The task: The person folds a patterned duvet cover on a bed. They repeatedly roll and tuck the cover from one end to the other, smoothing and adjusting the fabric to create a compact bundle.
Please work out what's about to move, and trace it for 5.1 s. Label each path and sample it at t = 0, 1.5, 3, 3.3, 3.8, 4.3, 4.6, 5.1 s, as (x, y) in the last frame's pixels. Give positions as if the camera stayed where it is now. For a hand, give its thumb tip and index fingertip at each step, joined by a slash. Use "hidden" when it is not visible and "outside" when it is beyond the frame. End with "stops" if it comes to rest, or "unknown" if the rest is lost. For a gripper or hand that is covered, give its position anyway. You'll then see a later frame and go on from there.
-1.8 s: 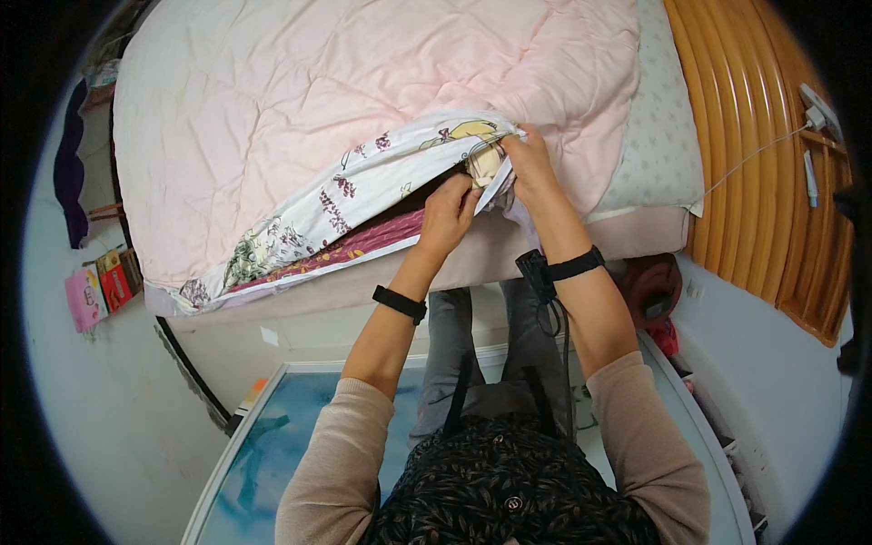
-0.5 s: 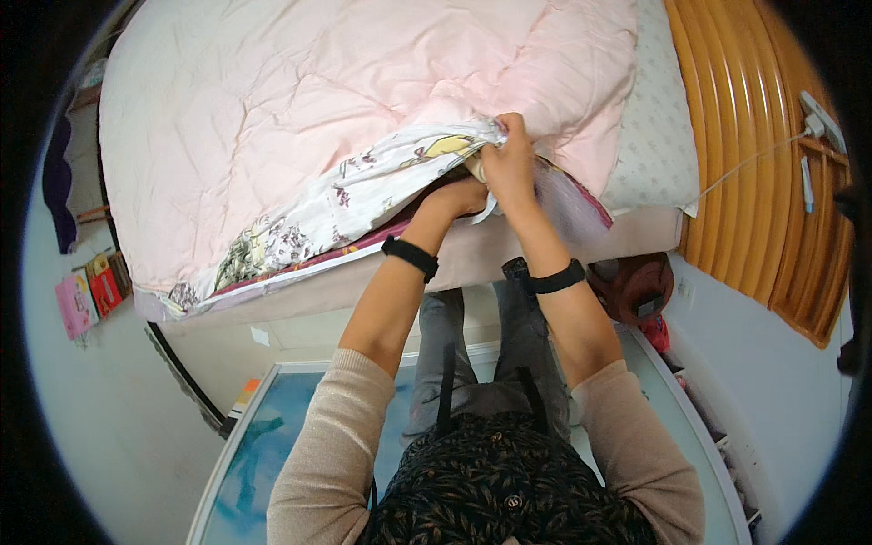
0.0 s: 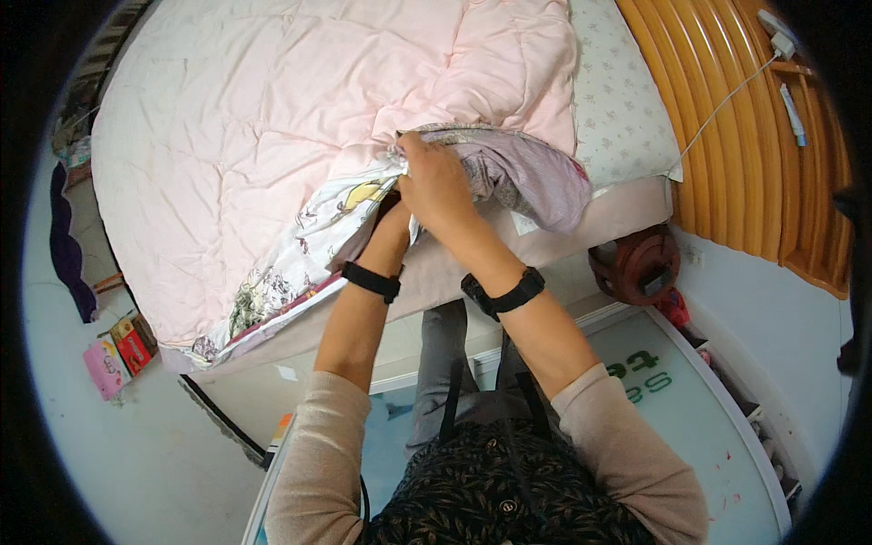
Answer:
patterned white and purple duvet cover: (375, 204) (446, 259) (446, 246) (459, 250) (481, 293) (472, 274) (448, 263) (425, 255)
left hand: (433, 179)/(433, 167) (432, 288)/(462, 252) (468, 214)/(476, 180) (486, 225)/(494, 174) (465, 334)/(519, 268) (477, 279)/(487, 238) (437, 248)/(463, 246) (453, 225)/(453, 225)
right hand: (407, 170)/(407, 148) (458, 220)/(473, 205) (435, 239)/(451, 218) (445, 245)/(458, 226) (468, 267)/(477, 249) (467, 250)/(476, 235) (458, 242)/(470, 226) (463, 238)/(448, 232)

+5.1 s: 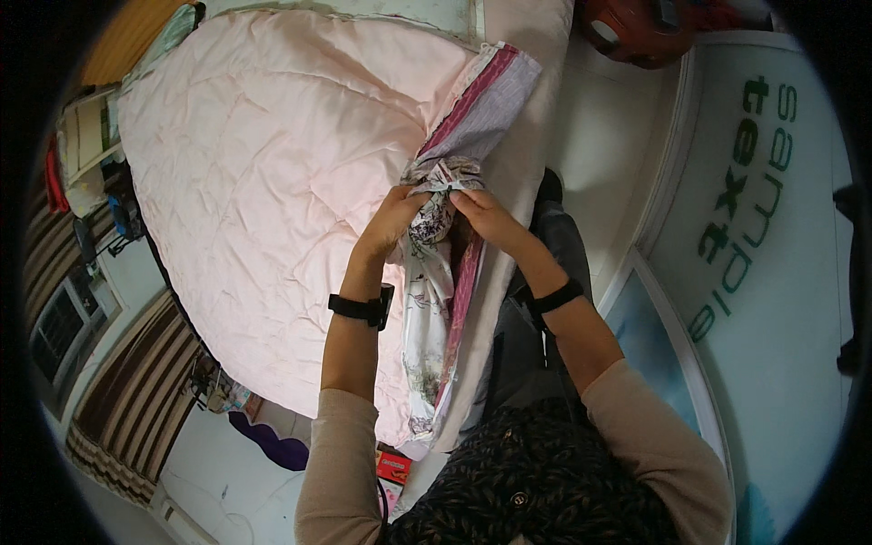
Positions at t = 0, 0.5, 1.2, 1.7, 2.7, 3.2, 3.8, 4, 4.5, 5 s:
patterned white and purple duvet cover: (441, 238) (445, 242) (433, 239) (413, 244) (399, 223) (403, 212) (405, 216) (403, 227) stops
left hand: (428, 197)/(437, 193) (453, 224)/(457, 217) (405, 214)/(401, 190) (367, 200)/(343, 167) (396, 229)/(375, 199) (390, 222)/(392, 205) (363, 208)/(369, 191) (399, 236)/(399, 222) (389, 234)/(390, 219) (362, 221)/(364, 209)
right hand: (447, 195)/(441, 202) (450, 211)/(451, 186) (432, 215)/(433, 193) (405, 219)/(403, 212) (409, 213)/(409, 161) (420, 185)/(419, 172) (441, 184)/(432, 149) (435, 180)/(424, 155) (436, 170)/(407, 149) (431, 184)/(412, 157)

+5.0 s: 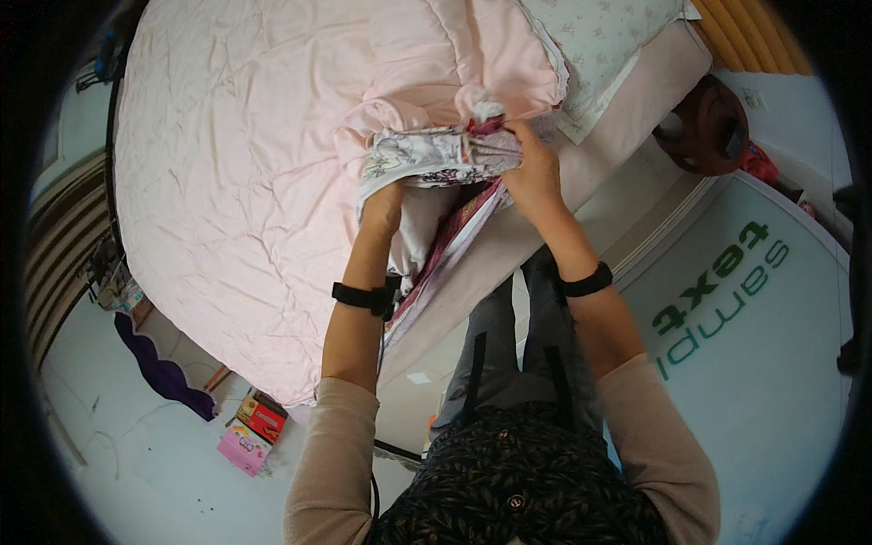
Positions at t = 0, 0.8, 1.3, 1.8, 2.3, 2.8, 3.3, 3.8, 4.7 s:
patterned white and purple duvet cover: (439, 184) (467, 177) (466, 167) (481, 163) (480, 163) (473, 165) (475, 166) (472, 171) (464, 216)
left hand: (396, 155)/(397, 144) (460, 146)/(446, 115) (456, 166)/(452, 141) (479, 166)/(474, 137) (474, 166)/(464, 138) (471, 147)/(451, 137) (474, 146)/(468, 119) (466, 163)/(469, 131) (495, 192)/(501, 166)
right hand: (503, 159)/(504, 124) (497, 157)/(497, 138) (482, 156)/(488, 127) (501, 144)/(513, 113) (493, 155)/(503, 129) (491, 166)/(502, 136) (485, 178)/(494, 146) (501, 160)/(503, 132) (507, 171)/(514, 144)

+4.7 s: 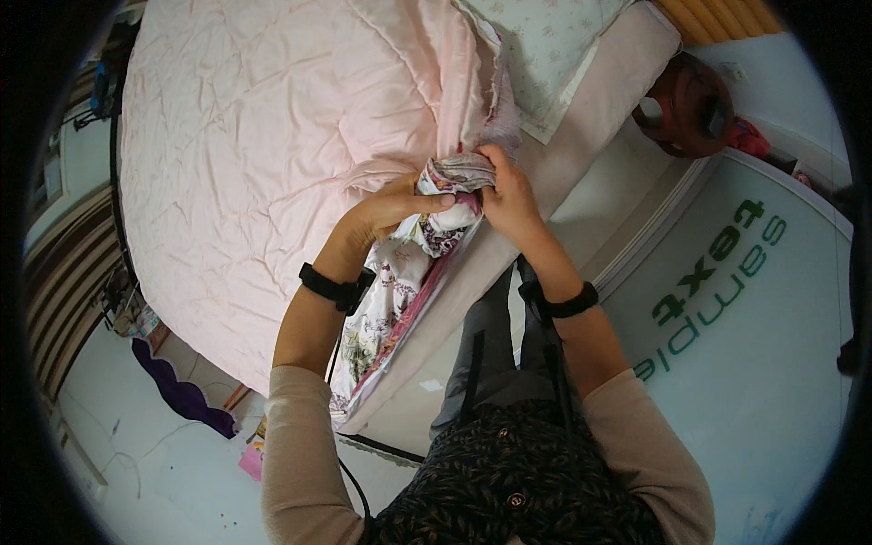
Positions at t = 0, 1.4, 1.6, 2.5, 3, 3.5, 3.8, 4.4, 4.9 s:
patterned white and purple duvet cover: (433, 229) (455, 216) (455, 219) (445, 226) (451, 238) (442, 236) (446, 236) (458, 229) (416, 209)
left hand: (455, 204)/(465, 178) (457, 174)/(467, 175) (456, 172)/(466, 173) (445, 185)/(428, 175) (436, 209)/(395, 151) (399, 174)/(382, 145) (425, 185)/(426, 157) (401, 191)/(377, 158) (430, 226)/(418, 207)
right hand: (473, 182)/(476, 155) (476, 189)/(474, 180) (481, 193)/(476, 185) (508, 197)/(507, 190) (567, 206)/(559, 191) (571, 219)/(562, 202) (588, 189)/(582, 179) (567, 185)/(556, 174) (503, 199)/(493, 189)

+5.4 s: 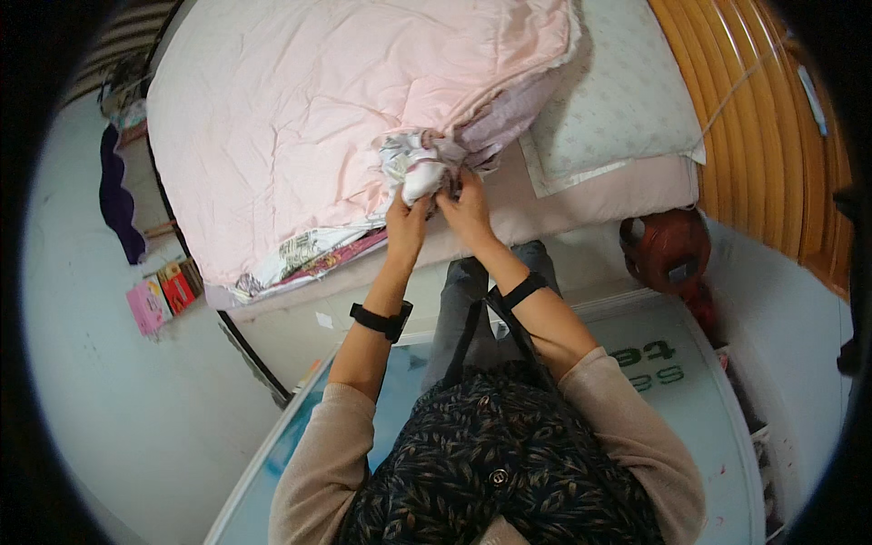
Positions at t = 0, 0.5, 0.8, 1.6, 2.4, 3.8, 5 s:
patterned white and purple duvet cover: (411, 181) (414, 194) (414, 185) (383, 195) (376, 225) (363, 225) (354, 229)
left hand: (424, 193)/(420, 178) (401, 193)/(405, 186) (379, 166)/(394, 162) (421, 198)/(431, 206) (504, 247)/(508, 237) (415, 190)/(417, 172) (412, 181)/(409, 194)
right hand: (434, 193)/(453, 165) (472, 173)/(470, 160) (469, 164)/(464, 156) (467, 128)/(461, 102) (486, 168)/(449, 161) (424, 175)/(417, 146) (430, 194)/(406, 167)

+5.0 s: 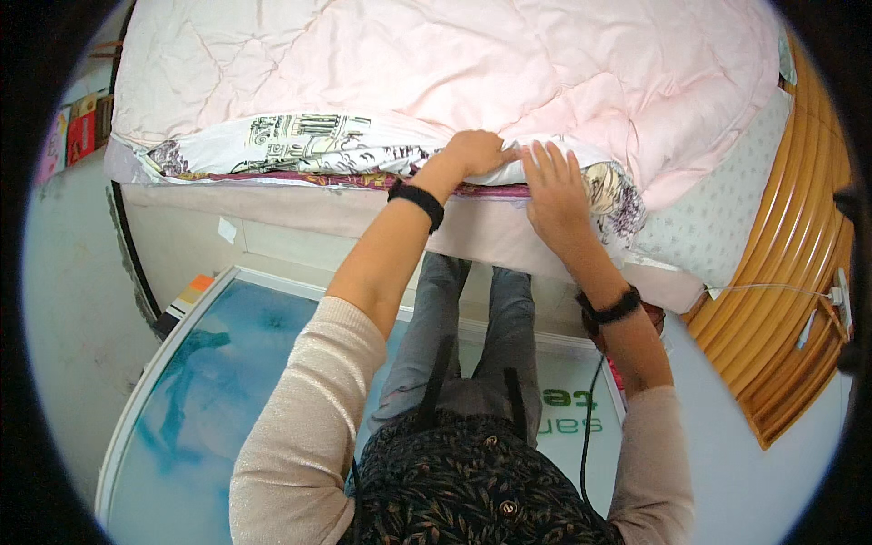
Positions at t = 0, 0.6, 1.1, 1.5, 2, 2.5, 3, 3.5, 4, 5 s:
patterned white and purple duvet cover: (395, 161) (418, 157) (377, 161) (362, 165) (312, 153) (257, 143) (241, 154) (232, 153) (221, 152) (184, 154)
left hand: (522, 157)/(489, 161) (420, 163)/(421, 127) (422, 126)/(412, 108) (292, 191)/(288, 181) (249, 150)/(222, 124) (202, 173)/(191, 150) (167, 191)/(165, 193) (181, 180)/(174, 174) (170, 161)/(158, 150) (175, 169)/(162, 151)
right hand: (537, 188)/(543, 144) (535, 146)/(546, 154) (449, 156)/(448, 120) (466, 132)/(462, 111) (486, 115)/(505, 121) (297, 130)/(280, 101) (302, 96)/(301, 84) (314, 102)/(311, 88) (319, 105)/(323, 93) (177, 148)/(168, 134)

